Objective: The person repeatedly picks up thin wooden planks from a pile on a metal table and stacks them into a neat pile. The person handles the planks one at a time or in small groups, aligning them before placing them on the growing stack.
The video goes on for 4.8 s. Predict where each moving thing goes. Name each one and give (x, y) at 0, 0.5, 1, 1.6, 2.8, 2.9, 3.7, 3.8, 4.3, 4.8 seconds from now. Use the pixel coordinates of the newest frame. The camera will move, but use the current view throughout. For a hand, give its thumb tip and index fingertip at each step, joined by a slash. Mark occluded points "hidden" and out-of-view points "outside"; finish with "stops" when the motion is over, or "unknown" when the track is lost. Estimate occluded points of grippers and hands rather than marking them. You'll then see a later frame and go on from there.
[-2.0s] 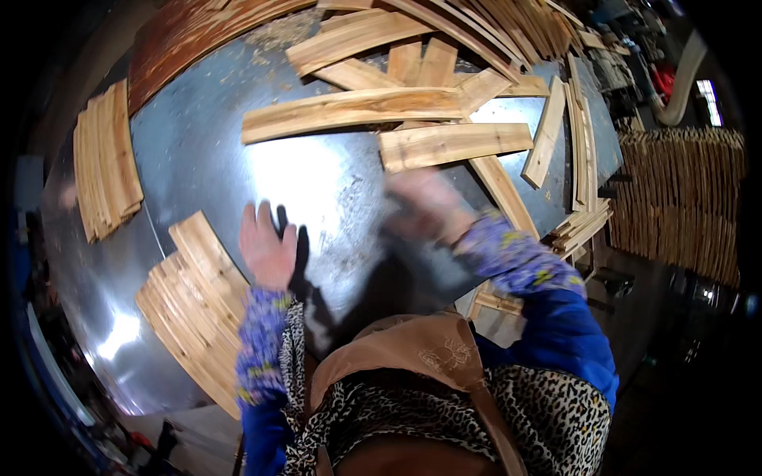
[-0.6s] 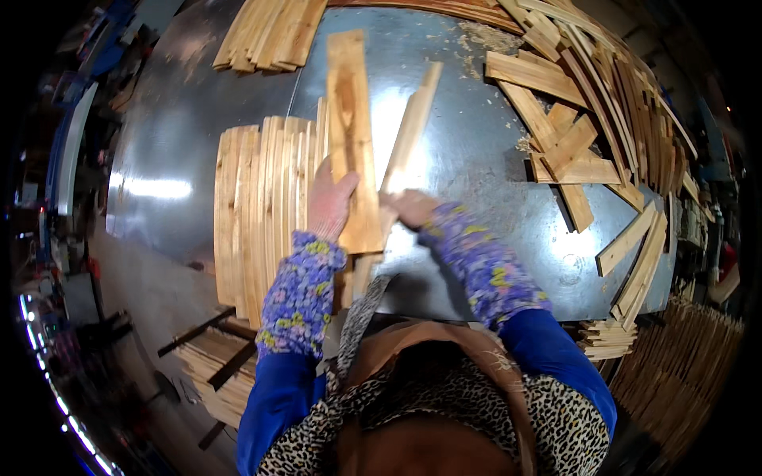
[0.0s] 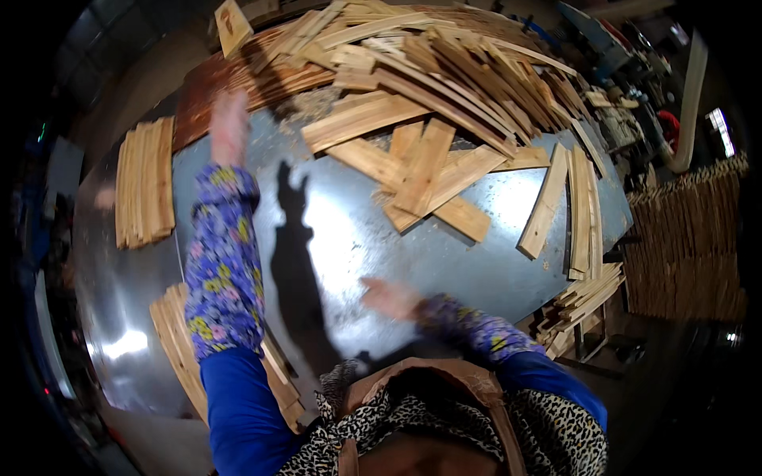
large stack of aligned wooden planks: (185, 345) (185, 345) (185, 345) (185, 345) (185, 345) (185, 345) (185, 345) (185, 345) (219, 373) (234, 357)
pale knotted wooden plank: (277, 375) (277, 375) (277, 375) (277, 375) (264, 308) (263, 313) hidden hidden hidden hidden
tan wooden plank: (363, 120) (363, 120) (363, 120) (341, 247) (303, 281) (303, 284) (278, 318) (277, 318) hidden hidden
thin wooden plank: (450, 184) (455, 178) (453, 191) (397, 291) (283, 287) (284, 290) hidden hidden hidden hidden
small bunch of knotted planks: hidden hidden hidden hidden (186, 392) (186, 392) (176, 381) (171, 390) (189, 378) hidden
left hand: (242, 94)/(235, 97) (436, 198)/(414, 161) (428, 216)/(411, 188) (358, 365)/(349, 341) (320, 326)/(302, 318) (326, 330)/(303, 316) (207, 431)/(201, 420) (201, 433)/(194, 423) (212, 420)/(208, 408) (215, 399)/(214, 391)
right hand: (364, 302)/(363, 282) (397, 24)/(403, 12) (406, 105)/(406, 107) (433, 241)/(432, 217) (312, 305)/(318, 295) (311, 306)/(317, 295) (280, 357)/(283, 315) (282, 356)/(287, 315) (286, 360)/(289, 316) (270, 376)/(285, 340)

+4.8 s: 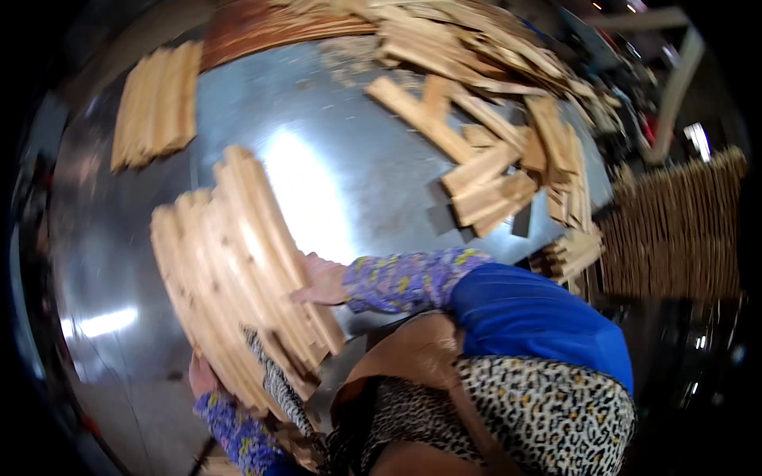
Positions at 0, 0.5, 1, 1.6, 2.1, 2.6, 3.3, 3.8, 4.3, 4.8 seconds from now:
knotted wooden plank: (494, 199) (494, 199) (497, 199) (331, 245) (290, 249) (306, 272) hidden hidden hidden hidden
pale striped wooden plank: (488, 117) (488, 117) (495, 120) (435, 119) hidden hidden hidden hidden hidden hidden
reddish wooden plank: hidden (484, 218) (484, 218) (484, 218) (484, 218) (479, 221) (354, 238) (293, 233) hidden hidden
wide golden wooden plank: (419, 119) (419, 119) (419, 119) (419, 119) (419, 119) (374, 162) (381, 202) (319, 199) (333, 131) (333, 131)
wooden plank with dark knot: hidden hidden hidden hidden hidden hidden hidden (401, 80) (394, 78) (352, 111)
tan wooden plank: hidden hidden hidden hidden hidden hidden hidden hidden (434, 88) (371, 99)
left hand: (208, 350)/(204, 343) (388, 220)/(368, 190) (456, 249)/(447, 220) (353, 298)/(354, 280) (368, 287)/(354, 271) (476, 238)/(474, 221) (367, 287)/(362, 269) (375, 291)/(350, 277) (395, 201)/(372, 183) (352, 132)/(346, 134)
right hand: (293, 297)/(304, 259) (490, 145)/(494, 124) (510, 160)/(501, 128) (441, 139)/(422, 103) (324, 275)/(321, 259) (437, 176)/(432, 142) (397, 198)/(372, 217) (350, 274)/(346, 270) (364, 115)/(345, 96) (391, 105)/(371, 78)

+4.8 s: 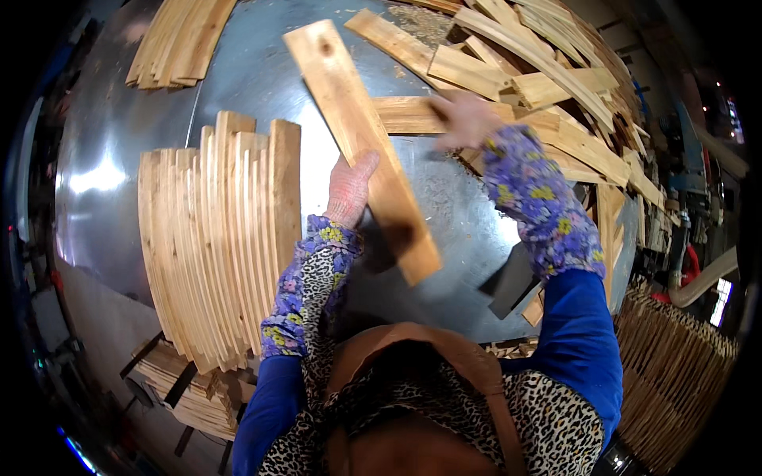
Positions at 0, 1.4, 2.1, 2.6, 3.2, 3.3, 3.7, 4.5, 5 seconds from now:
large stack of aligned wooden planks: (217, 238) (296, 251) (286, 252) (206, 218) (319, 261) (319, 268) (292, 259) (221, 222) (179, 210)
left hand: (374, 154)/(373, 147) (217, 282)/(213, 273) (197, 285)/(211, 257) (73, 255)/(76, 224) (231, 270)/(248, 245) (242, 295)/(249, 266) (211, 258)/(215, 244) (164, 234)/(144, 221) (136, 223)/(125, 212)
right hand: (440, 136)/(434, 90) (360, 182)/(367, 182) (385, 190)/(350, 188) (477, 76)/(381, 38) (409, 231)/(406, 219) (412, 250)/(399, 245) (384, 256)/(373, 239) (283, 221)/(283, 209) (220, 203)/(235, 182)

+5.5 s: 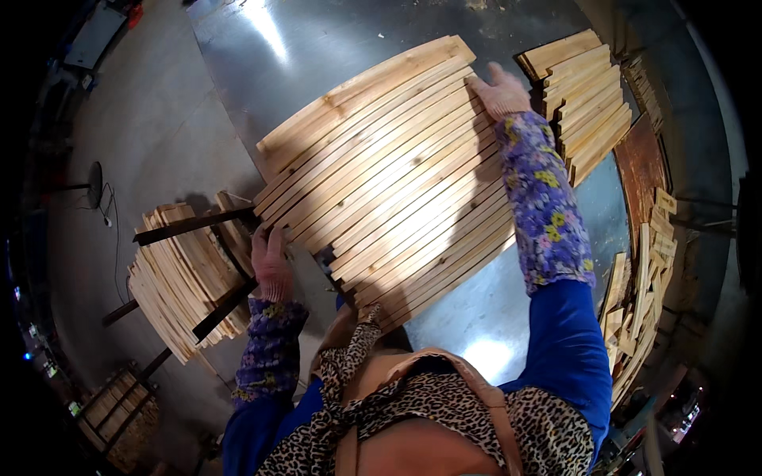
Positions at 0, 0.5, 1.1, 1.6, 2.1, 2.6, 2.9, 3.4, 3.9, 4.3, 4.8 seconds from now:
large stack of aligned wooden planks: (399, 196) (399, 196) (399, 196) (399, 196) (399, 196) (399, 196) (399, 196) (414, 163) (375, 148) stops
smooth golden wooden plank: hidden hidden hidden hidden (447, 199) (490, 158) (499, 139) (583, 375) (583, 375) (601, 348) (621, 343)
wooden plank with dark knot: hidden hidden hidden hidden hidden hidden hidden hidden (616, 354) (615, 308) (585, 309)
pale wooden plank: hidden hidden hidden hidden hidden hidden hidden hidden (650, 286) (650, 286) (654, 267)
left hand: (271, 230)/(272, 221) (269, 246)/(265, 231) (269, 186)/(258, 179) (358, 274)/(335, 254) (390, 283)/(391, 267) (427, 232)/(433, 218) (439, 196)/(476, 149) (298, 82)/(295, 74) (484, 277)/(495, 231) (491, 306)/(510, 279) (547, 319)/(541, 309)
right hand: (472, 81)/(489, 71) (482, 66)/(482, 65) (457, 54)/(480, 43) (495, 93)/(514, 101) (499, 100)/(516, 90) (460, 178)/(488, 171) (488, 185)/(491, 144) (436, 259)/(450, 258) (565, 334)/(586, 329) (604, 323)/(619, 308) (633, 289)/(644, 285)

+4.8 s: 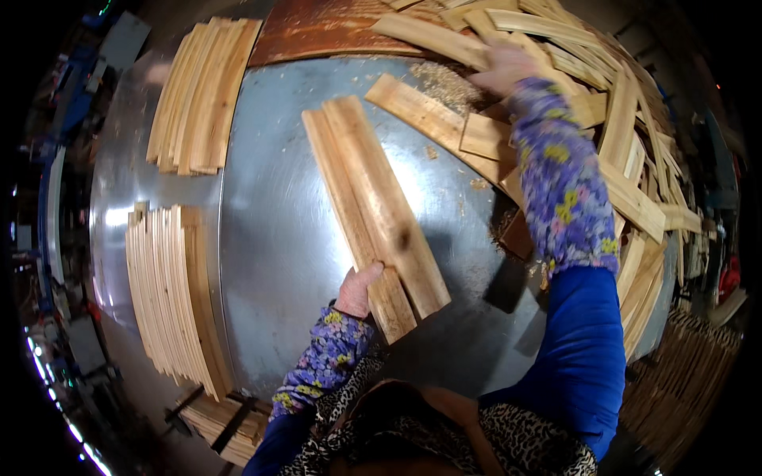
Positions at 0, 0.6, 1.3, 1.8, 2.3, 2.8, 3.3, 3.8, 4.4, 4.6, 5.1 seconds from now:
small bunch of knotted planks: hidden hidden hidden hidden hidden hidden hidden hidden (119, 312) (125, 296) hidden
smooth golden wooden plank: (355, 226) (300, 294) (185, 366) (175, 379) (172, 372) hidden hidden hidden hidden hidden hidden
wooden plank with dark knot: (391, 208) (346, 210) (254, 325) (236, 321) (203, 318) hidden hidden hidden hidden hidden hidden
pale wooden plank: (441, 42) (376, 208) (269, 305) (248, 300) (216, 307) hidden hidden hidden hidden hidden hidden
striped wooden plank: hidden (367, 342) (367, 342) (367, 342) (367, 342) (423, 317) (355, 288) (219, 324) hidden hidden hidden
light wooden plank: hidden hidden (449, 287) (449, 287) (449, 287) (463, 276) (366, 292) (225, 325) hidden hidden hidden
pale wooden plank: hidden hidden hidden hidden (469, 391) (469, 391) (469, 391) (251, 395) hidden hidden hidden
left hand: (380, 263)/(389, 252) (322, 268)/(360, 267) (233, 326)/(249, 314) (240, 365)/(248, 341) (226, 372)/(209, 350) (353, 336)/(342, 299) (356, 343)/(345, 323) (266, 379)/(256, 359) (136, 346)/(131, 332) (132, 330)/(130, 316) (144, 301)/(136, 294)
right hand: (476, 88)/(492, 63) (395, 278)/(426, 238) (283, 348)/(286, 320) (266, 361)/(275, 328) (233, 386)/(242, 373) (440, 339)/(473, 323) (416, 330)/(437, 312) (317, 338)/(336, 307) (302, 306)/(312, 292) (310, 315)/(319, 300) (423, 309)/(453, 287)

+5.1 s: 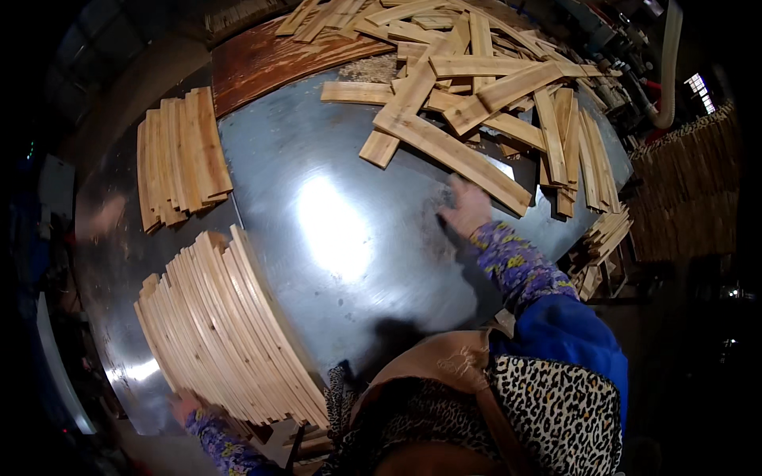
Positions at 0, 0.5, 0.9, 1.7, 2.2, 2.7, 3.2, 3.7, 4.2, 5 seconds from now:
long tan wooden plank: (452, 157) (450, 117) (451, 143) (337, 274) (319, 298) (278, 292) hidden hidden hidden hidden
light wooden plank: (407, 101) (406, 96) (421, 111) (330, 283) (314, 306) (270, 300) hidden hidden hidden hidden
brownish wooden plank: (500, 95) (500, 95) (500, 95) (360, 256) (328, 291) (284, 281) hidden hidden hidden hidden
wide golden wooden plank: hidden hidden hidden hidden hidden (481, 100) (481, 100) (484, 94) (435, 191) (331, 320)
pale knotted wooden plank: hidden hidden hidden (524, 114) (524, 114) (524, 114) (524, 114) (516, 105) (466, 166) (342, 298)
left hand: (185, 386)/(173, 385) (384, 154)/(359, 126) (428, 172)/(414, 163) (362, 311)/(354, 297) (348, 328)/(350, 315) (348, 365)/(322, 357) (414, 175)/(387, 150) (465, 170)/(438, 129) (441, 256)/(428, 238) (366, 339)/(362, 327)
right hand: (440, 212)/(449, 185) (469, 194)/(480, 165) (445, 161)/(446, 152) (358, 261)/(354, 236) (343, 291)/(343, 301) (359, 326)/(346, 308) (511, 145)/(498, 150) (472, 146)/(465, 149) (471, 236)/(456, 214) (361, 307)/(351, 319)

